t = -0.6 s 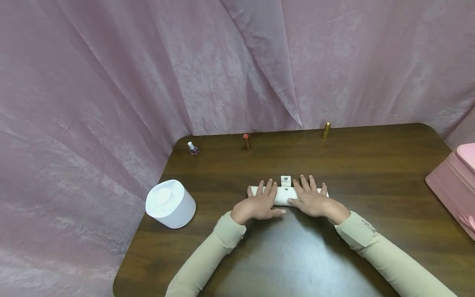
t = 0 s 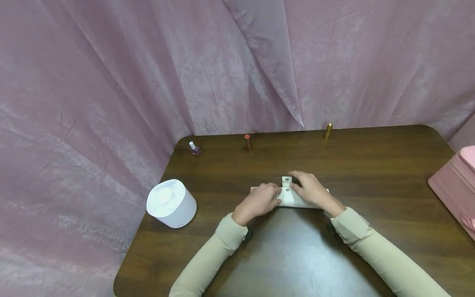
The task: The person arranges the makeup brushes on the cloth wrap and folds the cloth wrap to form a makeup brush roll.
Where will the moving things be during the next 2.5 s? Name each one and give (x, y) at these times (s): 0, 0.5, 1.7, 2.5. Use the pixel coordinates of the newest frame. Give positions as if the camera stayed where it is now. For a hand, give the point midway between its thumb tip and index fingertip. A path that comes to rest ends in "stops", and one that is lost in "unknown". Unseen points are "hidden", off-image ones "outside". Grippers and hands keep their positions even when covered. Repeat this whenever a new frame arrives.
right hand: (287, 179) (284, 184) (286, 197) (288, 195)

